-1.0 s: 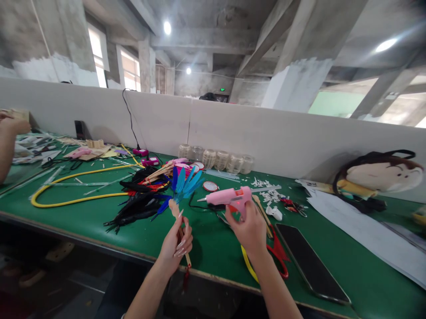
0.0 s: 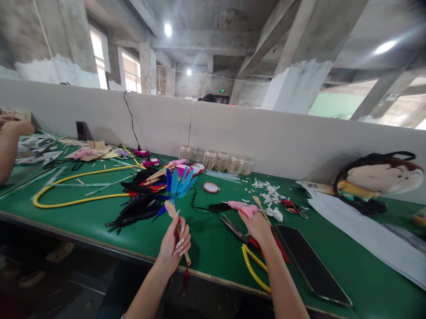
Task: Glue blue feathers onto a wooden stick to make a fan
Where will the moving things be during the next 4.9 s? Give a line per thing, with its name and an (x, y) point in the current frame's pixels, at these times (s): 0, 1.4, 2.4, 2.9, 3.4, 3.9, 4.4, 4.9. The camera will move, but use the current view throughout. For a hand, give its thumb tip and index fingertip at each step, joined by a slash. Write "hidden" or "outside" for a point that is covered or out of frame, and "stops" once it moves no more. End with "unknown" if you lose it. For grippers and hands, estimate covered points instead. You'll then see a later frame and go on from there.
wooden fan stick with blue feathers and red tassel: (171, 210) (175, 210) (203, 198) (210, 194) (208, 197) stops
left hand: (180, 214)/(183, 228) (184, 215)/(185, 229) (205, 212)/(210, 211) (167, 188)/(168, 186) (169, 187)/(172, 187) (167, 186)/(170, 188) (168, 190)/(170, 189) (170, 185)/(168, 184)

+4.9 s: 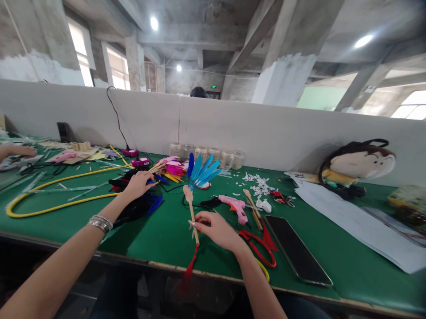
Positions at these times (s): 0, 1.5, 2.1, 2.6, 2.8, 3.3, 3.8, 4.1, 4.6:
wooden fan stick with blue feathers and red tassel: (188, 194) (186, 215) (186, 215) (183, 212) (183, 206) (173, 207) (163, 204) (160, 204) (164, 204)
light blue feather: hidden (173, 181) (186, 191) (213, 185) (216, 182) (208, 195) (187, 205) (178, 206) (183, 206)
left hand: (155, 183)/(154, 182) (172, 176)/(173, 179) (186, 202)/(187, 206) (186, 221)/(185, 226) (187, 221)/(187, 227) (186, 216)/(186, 223) (179, 215)/(178, 217) (181, 216)/(170, 224) (185, 218)/(174, 225)
right hand: (192, 223)/(193, 228) (194, 219)/(200, 225) (201, 212)/(200, 219) (209, 198)/(211, 212) (209, 199)/(209, 210) (197, 212)/(195, 217) (187, 223)/(188, 233) (183, 231)/(183, 241) (190, 230)/(189, 236)

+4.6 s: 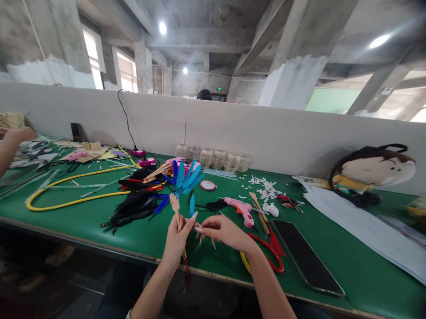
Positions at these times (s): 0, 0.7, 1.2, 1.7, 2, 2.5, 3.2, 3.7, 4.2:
wooden fan stick with blue feathers and red tassel: (175, 203) (174, 204) (191, 205) (190, 205) (194, 206) (198, 207) (197, 208) stops
light blue feather: (192, 206) (192, 209) (211, 215) (221, 221) (234, 214) (231, 213) (228, 214) (228, 216) (230, 218)
left hand: (195, 217)/(183, 224) (196, 219)/(184, 225) (211, 235)/(197, 230) (211, 235)/(194, 230) (213, 233)/(199, 231) (201, 221)/(202, 232) (201, 222)/(202, 234) (201, 222)/(202, 235) (202, 225)/(200, 240)
right hand: (200, 228)/(199, 235) (203, 230)/(201, 233) (202, 221)/(209, 237) (205, 222)/(214, 237) (213, 212)/(221, 227) (214, 204)/(210, 221) (211, 205)/(210, 220) (206, 209)/(209, 223) (207, 210)/(212, 223)

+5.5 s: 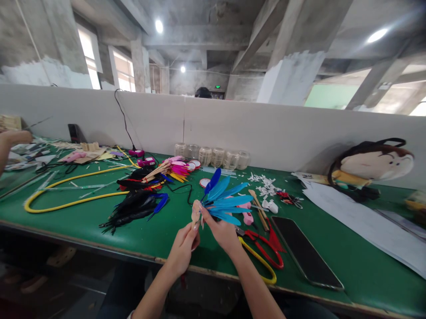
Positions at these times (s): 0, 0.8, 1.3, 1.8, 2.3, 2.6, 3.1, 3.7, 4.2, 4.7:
pink hot glue gun: (246, 212) (246, 212) (241, 204) (251, 186) (224, 190) stops
wooden fan stick with blue feathers and red tassel: (196, 210) (197, 212) (197, 212) (180, 202) (186, 204) stops
light blue feather: (227, 217) (173, 204) (173, 205) (204, 196) (208, 203) stops
left hand: (198, 224)/(197, 239) (199, 228)/(189, 244) (199, 227)/(190, 245) (189, 212)/(188, 224) (195, 216)/(194, 223) stops
right hand: (203, 207)/(199, 213) (214, 208)/(218, 218) (237, 209)/(249, 210) (247, 192)/(253, 201) (226, 201)/(239, 191) (225, 201)/(237, 190) (227, 201)/(236, 191) stops

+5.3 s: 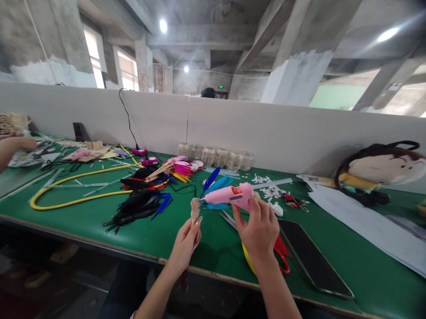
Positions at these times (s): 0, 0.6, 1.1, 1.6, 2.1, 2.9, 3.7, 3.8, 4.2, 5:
pink hot glue gun: (231, 195) (228, 202) (226, 205) (238, 197) (248, 197) (245, 207) stops
wooden fan stick with blue feathers and red tassel: (195, 207) (194, 207) (194, 207) (192, 205) (181, 204) (184, 204) (186, 204) (189, 202) (198, 199) (209, 195)
light blue feather: (217, 206) hidden hidden (214, 204) (202, 194) (203, 196) (199, 194) (207, 198) (225, 194) (239, 190)
dark blue feather: (164, 205) (164, 205) (164, 205) (164, 205) (164, 205) (164, 205) (164, 205) (164, 205) (164, 205) (175, 198)
left hand: (202, 220)/(201, 227) (202, 219)/(199, 230) (202, 219)/(200, 229) (200, 217)/(199, 225) (188, 211)/(189, 227) (190, 213)/(192, 229) (192, 212)/(199, 226) (197, 212)/(204, 221) (202, 220)/(207, 217) (171, 203)/(168, 204)
right hand: (236, 203)/(246, 195) (234, 207)/(240, 201) (235, 209)/(236, 202) (237, 202)/(247, 199) (244, 204)/(251, 205) (219, 206)/(222, 190) (214, 236)/(210, 220) (208, 244)/(204, 229) (201, 237)/(198, 246) (212, 230)/(213, 241)

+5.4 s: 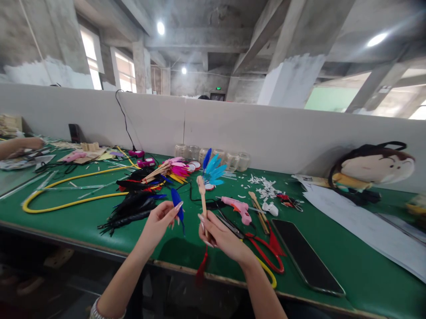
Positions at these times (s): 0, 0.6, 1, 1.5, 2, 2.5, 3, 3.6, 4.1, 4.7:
wooden fan stick with blue feathers and red tassel: (201, 186) (204, 183) (191, 186) (193, 187) (190, 192) (189, 193) (188, 193) (185, 197) stops
light blue feather: (216, 182) (216, 178) (201, 176) (220, 175) (216, 176) (215, 177) (214, 177) (209, 180) stops
dark blue feather: (178, 205) (185, 208) (182, 207) (147, 172) (162, 159) (166, 161) (166, 159) (164, 165) (168, 163) (168, 164)
left hand: (181, 207)/(179, 210) (189, 210)/(186, 214) (185, 211)/(183, 217) (162, 181)/(164, 183) (175, 170)/(174, 175) (177, 170)/(177, 175) (177, 169)/(177, 173) (185, 182)/(187, 185) (184, 180)/(184, 190) (188, 179)/(189, 191)
right hand: (201, 217)/(203, 227) (193, 228)/(203, 228) (194, 224)/(199, 234) (200, 221)/(202, 236) (200, 224)/(205, 240) (199, 225)/(205, 240) (198, 225)/(204, 240) (197, 229)/(205, 245) stops

